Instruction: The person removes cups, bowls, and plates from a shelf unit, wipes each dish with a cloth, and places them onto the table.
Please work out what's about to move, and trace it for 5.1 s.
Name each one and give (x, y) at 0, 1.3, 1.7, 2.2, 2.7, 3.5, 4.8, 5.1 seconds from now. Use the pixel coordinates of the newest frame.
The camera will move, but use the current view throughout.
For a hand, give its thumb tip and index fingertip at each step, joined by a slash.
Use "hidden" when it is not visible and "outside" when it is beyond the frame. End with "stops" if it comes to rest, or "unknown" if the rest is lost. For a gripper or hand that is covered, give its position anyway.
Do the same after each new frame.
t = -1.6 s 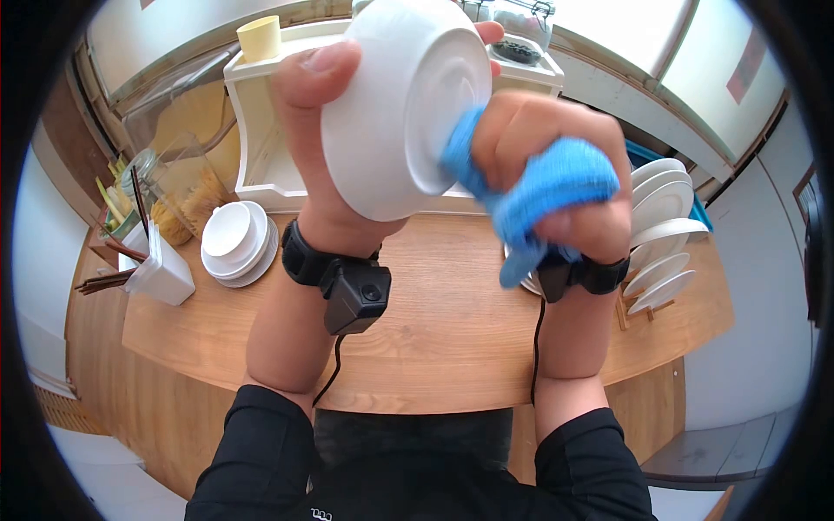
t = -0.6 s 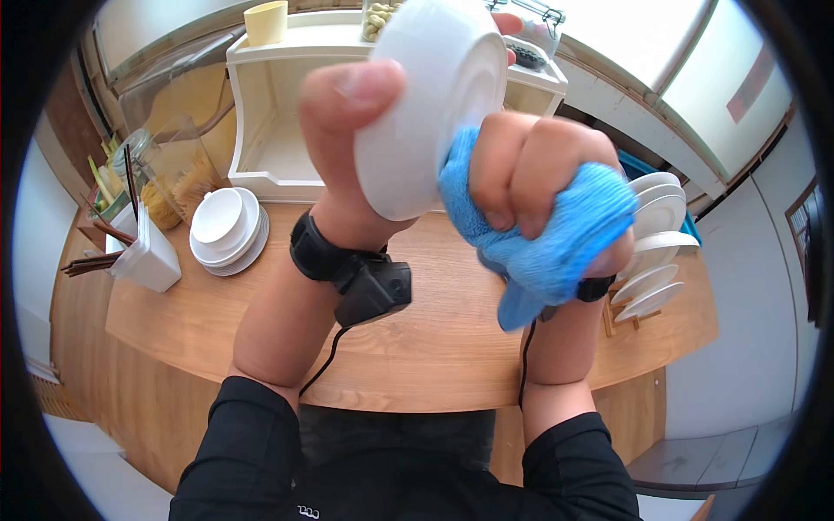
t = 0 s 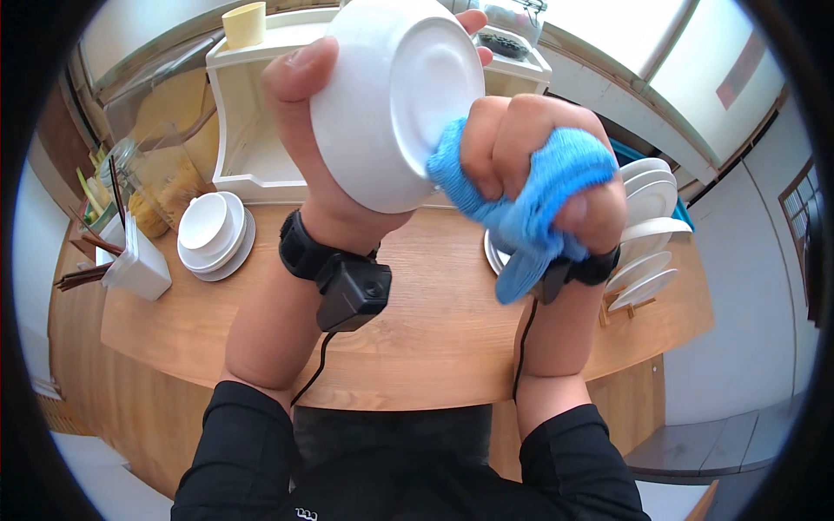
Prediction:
shallow white dish: (396, 103) (439, 125) (424, 111) (416, 102) (519, 153) (521, 162) (444, 52) (428, 49)
blue cloth: (532, 199) (554, 134) (581, 163) (556, 150) (632, 173) (631, 167) (560, 123) (546, 120)
left hand: (295, 49)/(435, 5) (344, 33)/(488, 39) (328, 9)/(482, 24) (350, 20)/outside (513, 264)/(582, 39) (563, 200)/(569, 69) outside outside
right hand: (596, 205)/(523, 170) (548, 114)/(511, 99) (597, 171)/(551, 155) (581, 170)/(549, 134) (731, 188)/(662, 143) (711, 206)/(631, 129) (644, 143)/(571, 84) (602, 151)/(549, 75)

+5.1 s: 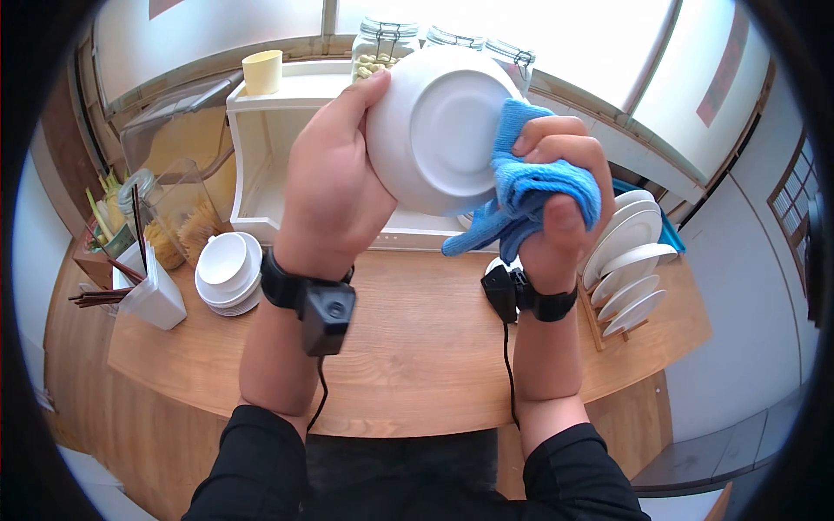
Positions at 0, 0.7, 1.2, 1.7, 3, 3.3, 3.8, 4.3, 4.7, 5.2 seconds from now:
shallow white dish: (444, 130) (506, 172) (483, 184) (506, 184) (448, 109) (461, 85) (485, 167) (449, 175) (462, 176) (478, 177)
blue cloth: (530, 186) (569, 219) (528, 243) (553, 239) (561, 192) (542, 191) (584, 171) (504, 258) (487, 243) (534, 212)
left hand: (368, 68)/(421, 69) (512, 194)/(506, 153) (498, 199)/(498, 163) (496, 205)/(513, 169) (445, 134)/(418, 76) (436, 114)/(380, 37) (499, 187)/(468, 113) (482, 187)/(473, 141) (461, 179)/(457, 132) (471, 194)/(467, 156)
right hand: (567, 209)/(534, 146) (626, 264)/(590, 188) (534, 313)/(531, 207) (566, 332)/(564, 214) (633, 167)/(569, 147) (616, 129)/(545, 119) (575, 136)/(571, 122) (454, 312)/(507, 236) (455, 315)/(482, 217) (519, 254)/(529, 192)

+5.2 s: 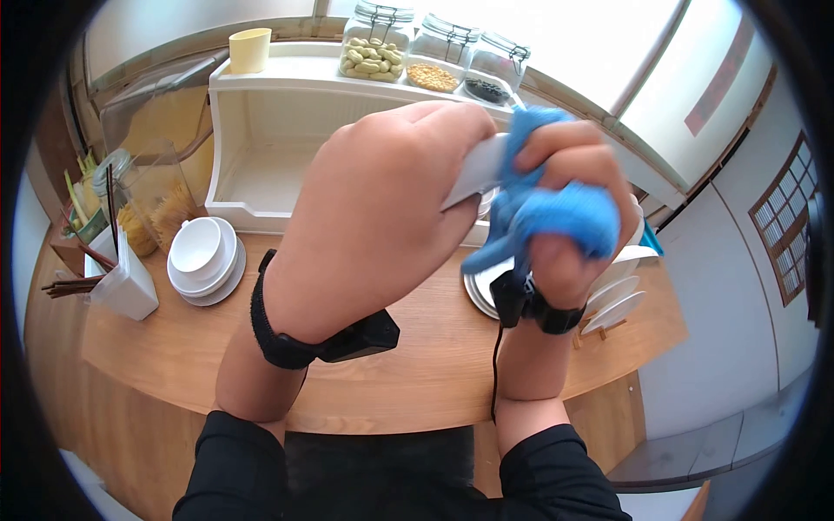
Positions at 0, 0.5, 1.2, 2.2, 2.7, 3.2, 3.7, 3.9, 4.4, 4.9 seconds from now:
shallow white dish: (480, 168) (477, 155) (456, 159) (510, 166) (522, 166) (529, 162) (532, 115) (528, 157) (491, 162) (491, 221)
blue cloth: (541, 208) (543, 184) (513, 249) (568, 205) (570, 197) (594, 193) (566, 230) (606, 218) (618, 225) (546, 268)
left hand: (470, 185)/(470, 145) (465, 168)/(465, 129) (464, 164)/(462, 129) (495, 185)/(497, 149) (500, 182)/(506, 152) (539, 178)/(521, 145) (509, 150)/(422, 66) (525, 171)/(496, 127) (496, 185)/(463, 150) (510, 216)/(495, 173)
right hand: (525, 251)/(534, 187) (525, 194)/(536, 155) (506, 294)/(516, 217) (571, 232)/(568, 178) (580, 218)/(572, 171) (618, 215)/(602, 161) (625, 154)/(571, 142) (629, 192)/(604, 154) (659, 268)/(638, 191) (520, 382)/(547, 240)

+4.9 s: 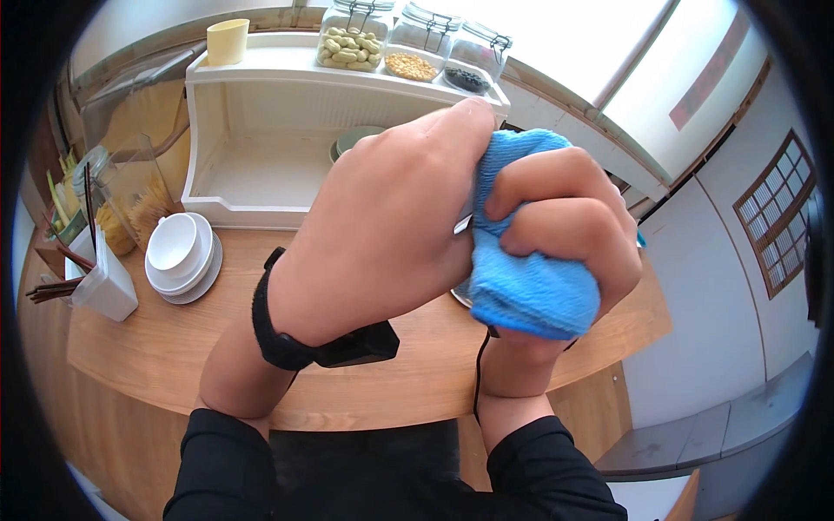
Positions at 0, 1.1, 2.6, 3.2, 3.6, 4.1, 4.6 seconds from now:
shallow white dish: (467, 211) (492, 137) (475, 161) (471, 142) (491, 151) (505, 105) (511, 179)
blue cloth: (524, 260) (598, 201) (543, 227) (551, 226) (589, 215) (613, 179) (598, 190)
left hand: (486, 205)/(470, 161) (486, 179)/(501, 150) (469, 181)/(482, 153) (471, 169)/(474, 141) (491, 180)/(497, 149) (492, 146)/(458, 68) (497, 199)/(494, 133)
right hand: (497, 383)/(525, 230) (644, 240)/(603, 169) (518, 269)/(543, 201) (542, 272)/(547, 189) (648, 280)/(594, 186) (670, 195)/(639, 148) (569, 200)/(568, 136)

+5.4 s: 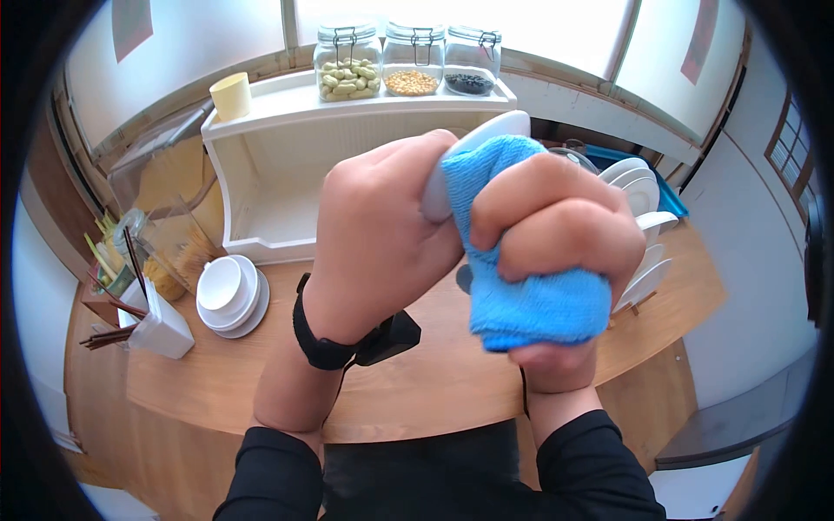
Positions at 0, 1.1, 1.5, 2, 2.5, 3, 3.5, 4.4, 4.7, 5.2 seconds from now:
shallow white dish: (472, 154) (466, 171) (468, 172) (453, 150) (492, 172) (495, 181) (497, 146) (506, 179) (476, 206) (492, 156)
blue cloth: (519, 276) (496, 252) (502, 261) (546, 183) (584, 220) (574, 252) (487, 298) (611, 200) (545, 293) (610, 160)
left hand: (479, 192)/(459, 163) (469, 195)/(449, 167) (476, 192)/(451, 161) (477, 176)/(440, 139) (501, 191)/(474, 164) (490, 200)/(476, 178) (482, 199)/(469, 166) (519, 200)/(491, 182) (505, 224)/(476, 186) (517, 182)/(461, 113)
right hand: (498, 384)/(512, 259) (455, 346)/(500, 226) (470, 347)/(508, 225) (572, 200)/(550, 149) (638, 267)/(587, 175) (612, 351)/(582, 219) (459, 330)/(484, 266) (676, 199)/(607, 152) (523, 352)/(544, 277) (569, 178)/(599, 115)

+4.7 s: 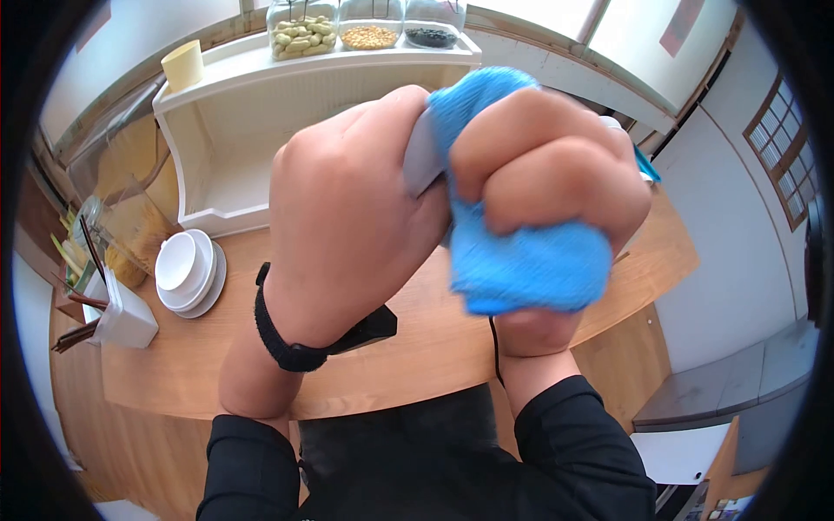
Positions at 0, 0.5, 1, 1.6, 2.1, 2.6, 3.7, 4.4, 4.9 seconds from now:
shallow white dish: (427, 146) (443, 83) (496, 125) (421, 86) (444, 111) (443, 106) (457, 106) (429, 114) (369, 61)
blue cloth: (511, 237) (585, 96) (602, 120) (600, 116) (570, 169) (563, 124) (560, 121) (505, 156) (539, 113)
left hand: (462, 165)/(427, 123) (473, 109)/(408, 41) (496, 149)/(463, 84) (453, 122)/(418, 70) (462, 154)/(438, 107) (462, 146)/(431, 99) (467, 128)/(438, 108) (434, 141)/(410, 117) (413, 90)/(330, 40)
right hand: (485, 312)/(509, 220) (537, 111)/(571, 51) (547, 146)/(562, 87) (649, 113)/(602, 72) (556, 241)/(573, 149) (555, 146)/(575, 99) (594, 121)/(570, 68) (452, 189)/(492, 133) (616, 68)/(530, 49)

